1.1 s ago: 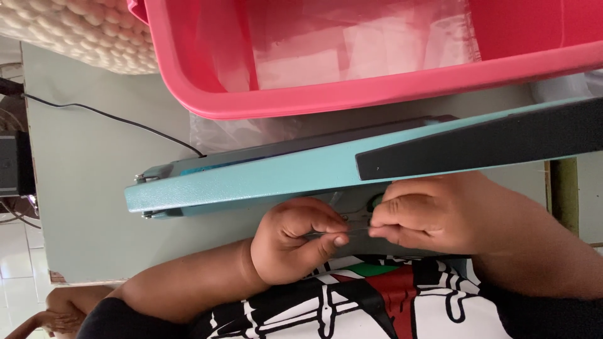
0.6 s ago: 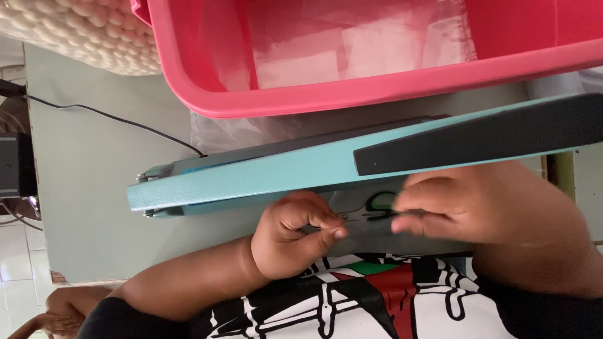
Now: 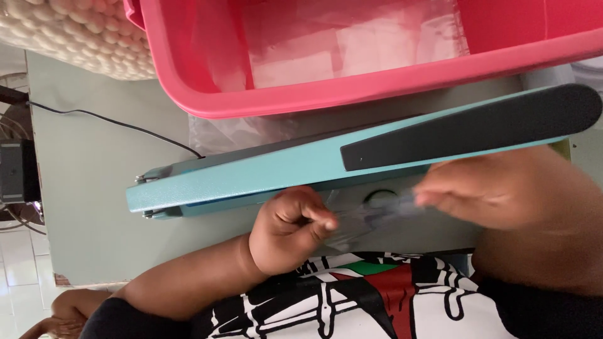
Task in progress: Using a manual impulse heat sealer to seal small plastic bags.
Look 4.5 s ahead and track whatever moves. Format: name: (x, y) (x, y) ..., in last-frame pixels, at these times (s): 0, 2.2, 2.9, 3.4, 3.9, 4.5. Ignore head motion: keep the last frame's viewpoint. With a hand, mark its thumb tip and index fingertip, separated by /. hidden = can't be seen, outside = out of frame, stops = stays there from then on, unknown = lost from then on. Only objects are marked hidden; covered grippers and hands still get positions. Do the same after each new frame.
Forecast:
small clear plastic bag: hidden hidden hidden hidden (356, 13) (371, 29)
left hand: (334, 223)/(330, 226) (353, 235)/(351, 242) (356, 237)/(362, 230) (356, 240)/(368, 229) stops
right hand: (434, 197)/(423, 195) (592, 81)/(586, 65) (586, 50)/(551, 45) outside (378, 47)/(365, 8) (374, 21)/(374, 1)

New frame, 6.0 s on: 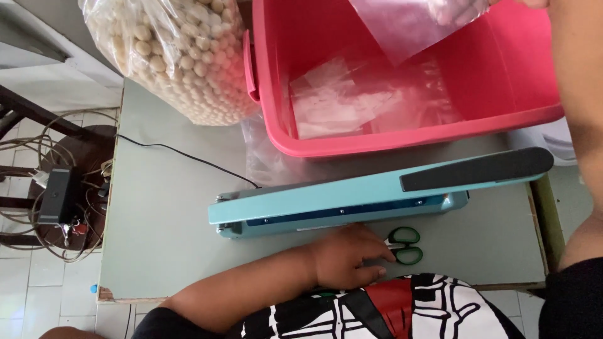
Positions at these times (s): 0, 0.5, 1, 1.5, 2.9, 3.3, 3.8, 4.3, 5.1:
small clear plastic bag: hidden hidden (545, 316) (378, 254) (389, 232) (392, 232) (398, 212) (394, 191) (418, 259)
left hand: (383, 273)/(393, 262) (385, 272)/(393, 259) (388, 267)/(395, 253) (351, 234)/(399, 236) (369, 240)/(393, 228) (372, 243)/(394, 231) (359, 233)/(387, 219) (365, 224)/(384, 215) (378, 275)/(374, 243)

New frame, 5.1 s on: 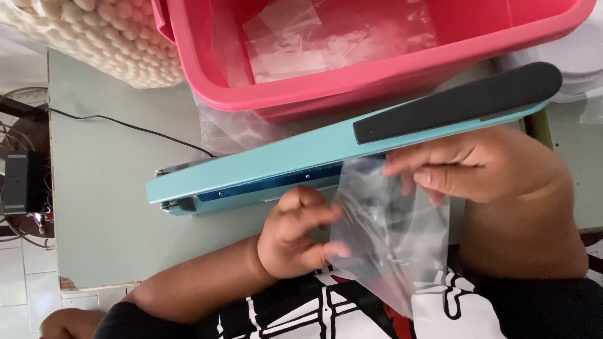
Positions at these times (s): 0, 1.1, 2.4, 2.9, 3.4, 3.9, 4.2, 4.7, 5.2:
teal impulse heat sealer: (325, 153) (325, 153) (328, 152) (322, 157) (303, 165) (311, 161) (310, 153) (311, 144) (310, 141)
small clear plastic bag: (391, 231) (363, 197) (359, 201) (359, 203) (350, 194) (353, 187) (357, 172) stops
left hand: (344, 253)/(340, 216) (331, 196)/(357, 213) (321, 187)/(351, 204) (321, 188)/(350, 204) (320, 180)/(343, 196) (344, 214)/(309, 231) outside/(420, 320) outside outside
right hand: (424, 177)/(395, 180) (391, 165)/(403, 155) (498, 210)/(519, 118) (471, 140)/(466, 125) (400, 103)/(409, 116) (414, 91)/(435, 111) (413, 79)/(434, 94) (410, 71)/(428, 86) (408, 70)/(425, 83)

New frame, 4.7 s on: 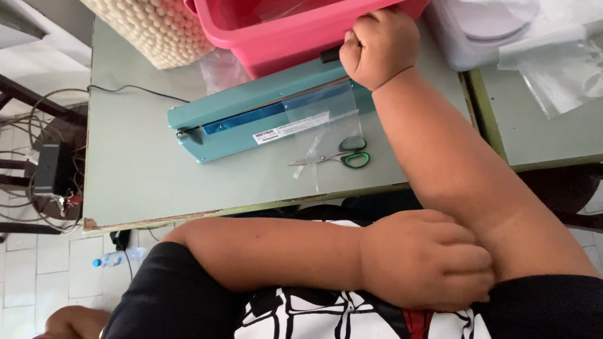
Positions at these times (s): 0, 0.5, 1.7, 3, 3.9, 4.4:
left hand: (489, 293)/(482, 277) (459, 306)/(455, 290) (451, 332)/(481, 282) (457, 323)/(478, 305) (444, 322)/(450, 306) (433, 202)/(419, 168)

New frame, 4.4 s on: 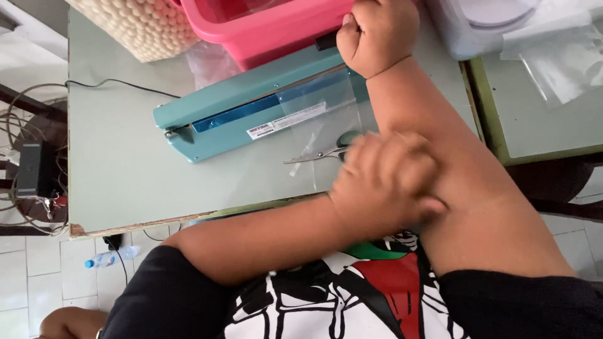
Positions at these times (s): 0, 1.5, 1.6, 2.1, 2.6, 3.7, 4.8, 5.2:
teal impulse heat sealer: (278, 91) (279, 85) (277, 82) (288, 82) (288, 82) (288, 82) (279, 89) (284, 94)
small clear plastic bag: (319, 113) (331, 153) (332, 149) (326, 151) (332, 151) (320, 132) stops
left hand: (445, 202)/(429, 166) (307, 162)/(289, 132) (305, 163)/(286, 131) (294, 166)/(276, 137) (296, 140)/(298, 134) (292, 124)/(311, 128) stops
right hand: (357, 21)/(373, 30) outside (352, 13)/outside (367, 117)/(365, 113) (356, 129)/(355, 120) (353, 66)/(347, 68) (355, 54)/(360, 35) (357, 56)/(361, 43)

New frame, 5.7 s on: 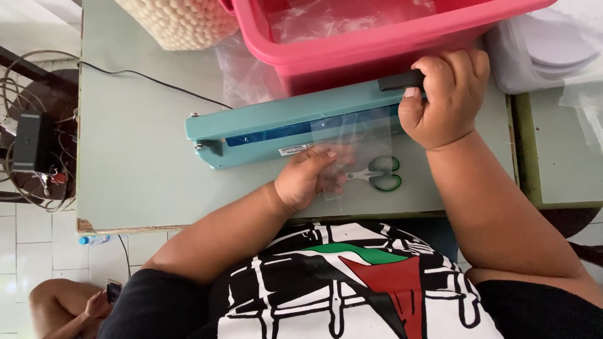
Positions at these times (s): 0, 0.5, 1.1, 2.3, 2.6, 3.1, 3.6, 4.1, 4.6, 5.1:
teal impulse heat sealer: (327, 115) (327, 115) (326, 116) (325, 115) (327, 116) (327, 115) (317, 103) (337, 99) stops
left hand: (335, 154)/(349, 149) (340, 153)/(354, 154) (342, 157)/(355, 155) (349, 165)/(364, 163) (349, 166)/(364, 163) (349, 162)/(364, 163) (346, 158)/(363, 164) (351, 159)/(367, 167) (349, 163)/(360, 170) (349, 162)/(356, 171)
right hand: (417, 86)/(419, 71) (418, 87)/(420, 71) (418, 87)/(418, 71) (420, 87)/(420, 68) (421, 87)/(420, 68) (423, 89)/(418, 67) (419, 78)/(448, 24) (410, 104)/(435, 138) (374, 126)/(396, 151) (370, 136)/(403, 157)

